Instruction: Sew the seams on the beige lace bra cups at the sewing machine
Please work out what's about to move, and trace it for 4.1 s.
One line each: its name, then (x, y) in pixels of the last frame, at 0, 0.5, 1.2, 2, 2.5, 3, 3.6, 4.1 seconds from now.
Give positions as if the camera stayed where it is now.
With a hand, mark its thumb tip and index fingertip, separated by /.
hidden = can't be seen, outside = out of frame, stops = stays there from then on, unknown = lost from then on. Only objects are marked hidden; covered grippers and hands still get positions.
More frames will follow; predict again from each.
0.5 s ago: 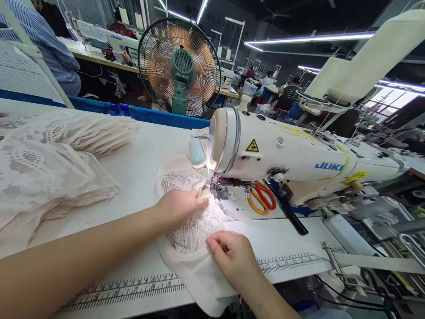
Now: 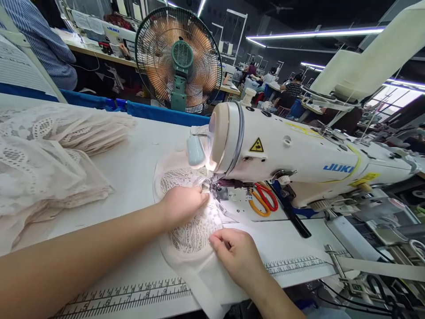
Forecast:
beige lace bra piece: (191, 230) (191, 219) (192, 199) (196, 188) (201, 196) (204, 201) (199, 192) (200, 189)
left hand: (193, 203)/(201, 201) (196, 191)/(201, 192) (201, 168)/(201, 168) (199, 225)/(197, 203) (199, 235)/(199, 204) (198, 221)/(199, 195) (212, 268)/(217, 247) (205, 238)/(216, 233)
right hand: (214, 238)/(213, 255) (212, 236)/(205, 231) (207, 227)/(209, 204) (207, 227)/(207, 208) (216, 239)/(210, 224) (217, 237)/(212, 224) (233, 255)/(229, 256) (223, 241)/(218, 232)

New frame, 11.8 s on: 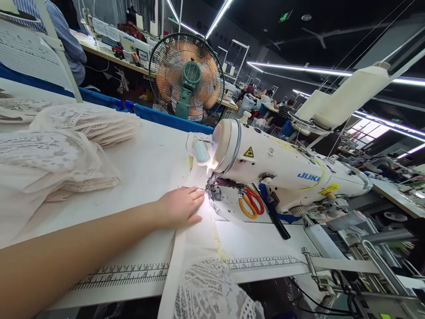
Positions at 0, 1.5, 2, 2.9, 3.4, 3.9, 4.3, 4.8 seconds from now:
beige lace bra piece: (199, 270) (200, 247) (199, 238) (204, 223) (191, 219) (189, 207) (186, 202) (172, 222)
left hand: (199, 217)/(203, 199) (202, 195)/(195, 196) (208, 215)/(201, 217) (208, 211)/(203, 204) (191, 210)/(203, 195) (199, 249)/(212, 246) (198, 235)/(212, 229) (198, 208)/(208, 213)

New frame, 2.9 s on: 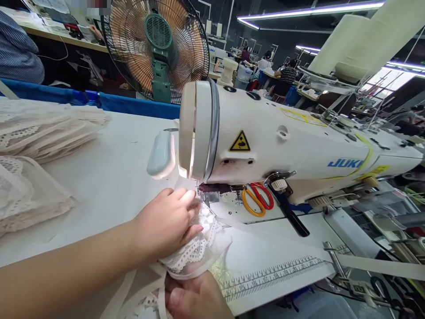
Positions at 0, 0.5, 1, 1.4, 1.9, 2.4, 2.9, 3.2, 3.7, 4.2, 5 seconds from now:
beige lace bra piece: (193, 248) (174, 246) (174, 224) (168, 219) (150, 251) (150, 238) (149, 241) (144, 243) (173, 248) (180, 242) (183, 240)
left hand: (199, 225)/(195, 212) (180, 222)/(194, 199) (190, 284)/(208, 272) (187, 265)/(205, 251) (184, 225)/(200, 228) (181, 204)/(195, 206) (179, 214)/(179, 215) (186, 205)/(171, 216) (172, 219)/(182, 215) (178, 214)/(186, 206) (178, 211)/(188, 204)
right hand: (164, 301)/(160, 240) outside/(143, 262) (228, 252)/(211, 251) (219, 254)/(207, 248) (204, 251)/(201, 221) (199, 244)/(200, 210) (205, 249)/(201, 229) (171, 299)/(174, 248) (201, 257)/(196, 258) (201, 242)/(196, 228) (205, 239)/(200, 224)

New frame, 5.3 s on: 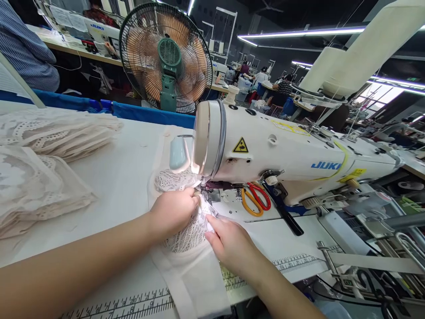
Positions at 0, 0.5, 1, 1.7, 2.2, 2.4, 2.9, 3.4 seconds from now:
beige lace bra piece: (186, 235) (187, 232) (185, 221) (186, 206) (188, 203) (190, 202) (195, 216) (191, 203)
left hand: (184, 206)/(190, 206) (187, 203)/(190, 202) (183, 189)/(191, 188) (176, 216)/(182, 180) unknown
right hand: (209, 231)/(204, 217) (207, 228)/(204, 213) (215, 238)/(205, 228) (211, 225)/(204, 208) (207, 229)/(204, 208) (213, 233)/(208, 222) (232, 261)/(217, 257) (227, 251)/(215, 252)

